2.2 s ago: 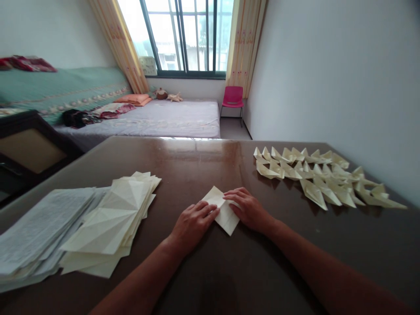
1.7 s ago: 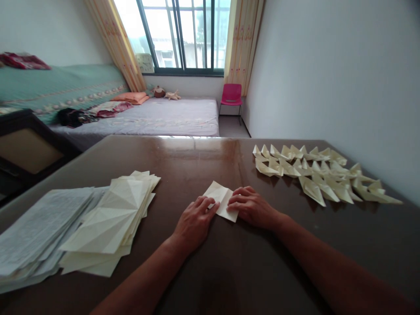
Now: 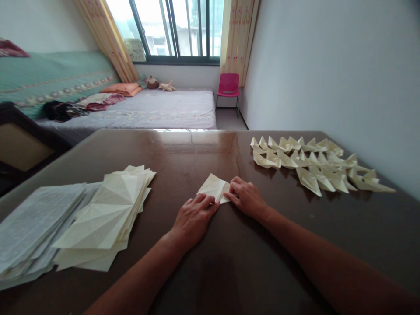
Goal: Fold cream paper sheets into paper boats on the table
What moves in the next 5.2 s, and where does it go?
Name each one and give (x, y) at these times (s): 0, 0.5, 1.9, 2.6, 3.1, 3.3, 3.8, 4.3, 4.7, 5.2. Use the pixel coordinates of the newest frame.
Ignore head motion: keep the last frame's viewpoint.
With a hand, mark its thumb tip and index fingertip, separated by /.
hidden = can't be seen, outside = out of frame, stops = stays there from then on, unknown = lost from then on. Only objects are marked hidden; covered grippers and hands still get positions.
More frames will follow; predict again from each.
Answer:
left hand: (214, 213)/(222, 205) (215, 213)/(223, 203) (208, 214)/(213, 208) (205, 212)/(210, 206) (203, 208)/(209, 201) (202, 204)/(208, 199) (214, 213)/(217, 215) (208, 203)/(205, 207) (208, 205)/(208, 197) (210, 205)/(211, 196)
right hand: (226, 193)/(232, 195) (232, 206)/(226, 201) (225, 200)/(217, 195) (226, 198)/(218, 194) (226, 198)/(217, 194) (226, 198)/(217, 194) (227, 207)/(220, 207) (219, 205)/(223, 205) (219, 204)/(221, 203) (221, 205)/(220, 201)

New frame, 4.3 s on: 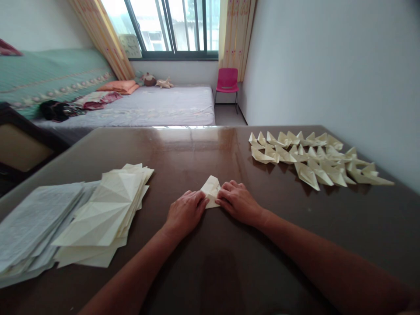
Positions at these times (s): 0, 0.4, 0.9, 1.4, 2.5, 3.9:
folded cream paper sheet: (211, 192) (211, 192) (212, 192) (212, 189) (213, 191) (207, 225)
left hand: (206, 200)/(203, 203) (206, 202)/(206, 193) (208, 201)/(209, 192) (211, 202)/(215, 189) (214, 209)/(219, 200) (209, 221)/(207, 200)
right hand: (217, 202)/(221, 202) (217, 200)/(219, 200) (219, 201)/(218, 197) (217, 203)/(214, 202) (227, 196)/(225, 195) (215, 210)/(214, 206)

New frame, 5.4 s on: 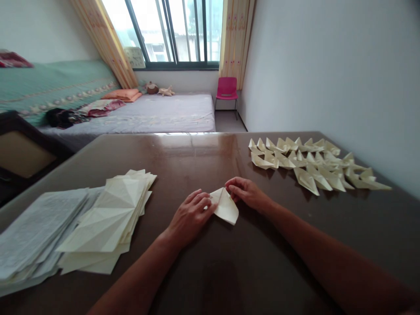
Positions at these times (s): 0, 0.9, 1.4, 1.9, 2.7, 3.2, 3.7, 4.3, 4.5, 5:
folded cream paper sheet: (223, 206) (214, 205) (215, 206) (216, 203) (215, 204) (214, 199) (214, 198) (215, 203) stops
left hand: (213, 212)/(218, 207) (211, 216)/(211, 209) (213, 223)/(214, 204) (212, 218)/(214, 207) (211, 216)/(212, 209) (207, 213)/(213, 205) (209, 209)/(209, 207) (212, 214)/(213, 213) (209, 208)/(211, 212) (205, 200)/(203, 204)
right hand: (228, 188)/(225, 189) (222, 223)/(214, 202) (224, 221)/(214, 199) (227, 216)/(214, 201) (224, 217)/(216, 203) (222, 213)/(215, 200) (219, 214)/(216, 197) (227, 209)/(219, 207) (229, 204)/(225, 207) (228, 196)/(232, 198)

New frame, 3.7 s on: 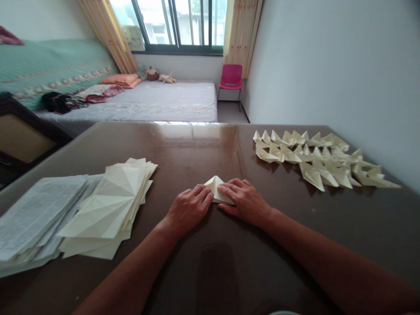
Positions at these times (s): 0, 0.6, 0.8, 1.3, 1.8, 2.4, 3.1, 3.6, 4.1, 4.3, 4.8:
folded cream paper sheet: (216, 190) (217, 195) (218, 196) (218, 196) (221, 195) (218, 192) (219, 199) (217, 200) (218, 185) (218, 190) (221, 188)
left hand: (210, 200)/(211, 199) (213, 205)/(215, 204) (211, 200)/(212, 203) (206, 191)/(204, 195) (212, 200)/(219, 191) (213, 207)/(221, 197) (207, 201)/(208, 201) (213, 195)/(210, 194) (211, 195)/(210, 178) (212, 201)/(216, 198) (209, 192)/(209, 196)
right hand: (220, 206)/(218, 188) (229, 201)/(221, 198) (231, 196)/(227, 199) (230, 188)/(234, 190) (229, 187)/(234, 189) (230, 204)/(224, 198) (226, 197)/(231, 191) (223, 194)/(226, 183) (228, 191)/(227, 188) (227, 197)/(224, 195) (236, 191)/(235, 195)

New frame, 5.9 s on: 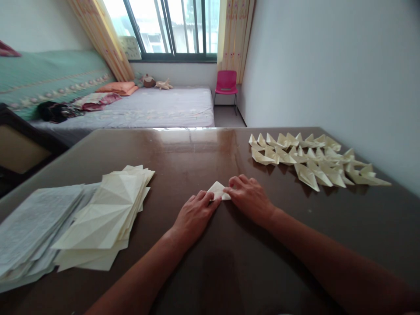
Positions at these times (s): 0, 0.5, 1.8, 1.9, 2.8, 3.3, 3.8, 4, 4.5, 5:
folded cream paper sheet: (218, 192) (219, 192) (217, 198) (216, 198) (215, 196) (215, 198) (212, 199) (212, 200) (213, 194) (210, 194)
left hand: (215, 211)/(224, 199) (209, 209)/(216, 201) (214, 210)/(218, 205) (214, 211)/(219, 206) (213, 208)/(225, 198) (213, 204)/(220, 192) (212, 204)/(214, 187) (213, 205)/(216, 187) (213, 204)/(218, 191) (217, 212)/(222, 204)
right hand: (230, 196)/(228, 195) (242, 206)/(238, 206) (228, 192)/(228, 191) (226, 197)/(228, 192) (232, 201)/(225, 202) (225, 195)/(225, 193) (223, 200)/(224, 196) (223, 199)/(221, 196) (226, 196)/(225, 199) (225, 206)/(230, 217)

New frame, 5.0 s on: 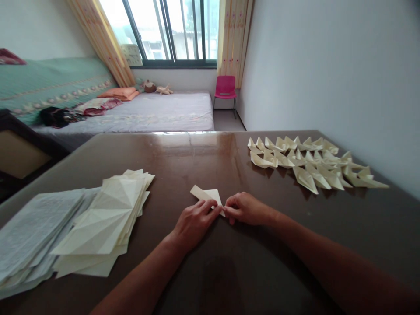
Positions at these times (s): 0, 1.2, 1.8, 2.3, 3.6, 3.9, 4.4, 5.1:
folded cream paper sheet: (209, 198) (219, 199) (220, 197) (221, 200) (222, 201) (221, 201) (218, 194) (215, 194)
left hand: (217, 216)/(222, 208) (218, 212)/(224, 196) (217, 212)/(218, 190) (220, 215)/(223, 196) (221, 215)/(223, 196) (222, 216)/(224, 199) (211, 203)/(215, 196) (208, 202)/(213, 192)
right hand: (225, 210)/(230, 221) (227, 197)/(228, 190) (229, 191)/(227, 182) (228, 188)/(229, 191) (240, 193)/(228, 192) (234, 193)/(222, 188) (229, 196)/(224, 193) (227, 194)/(226, 194)

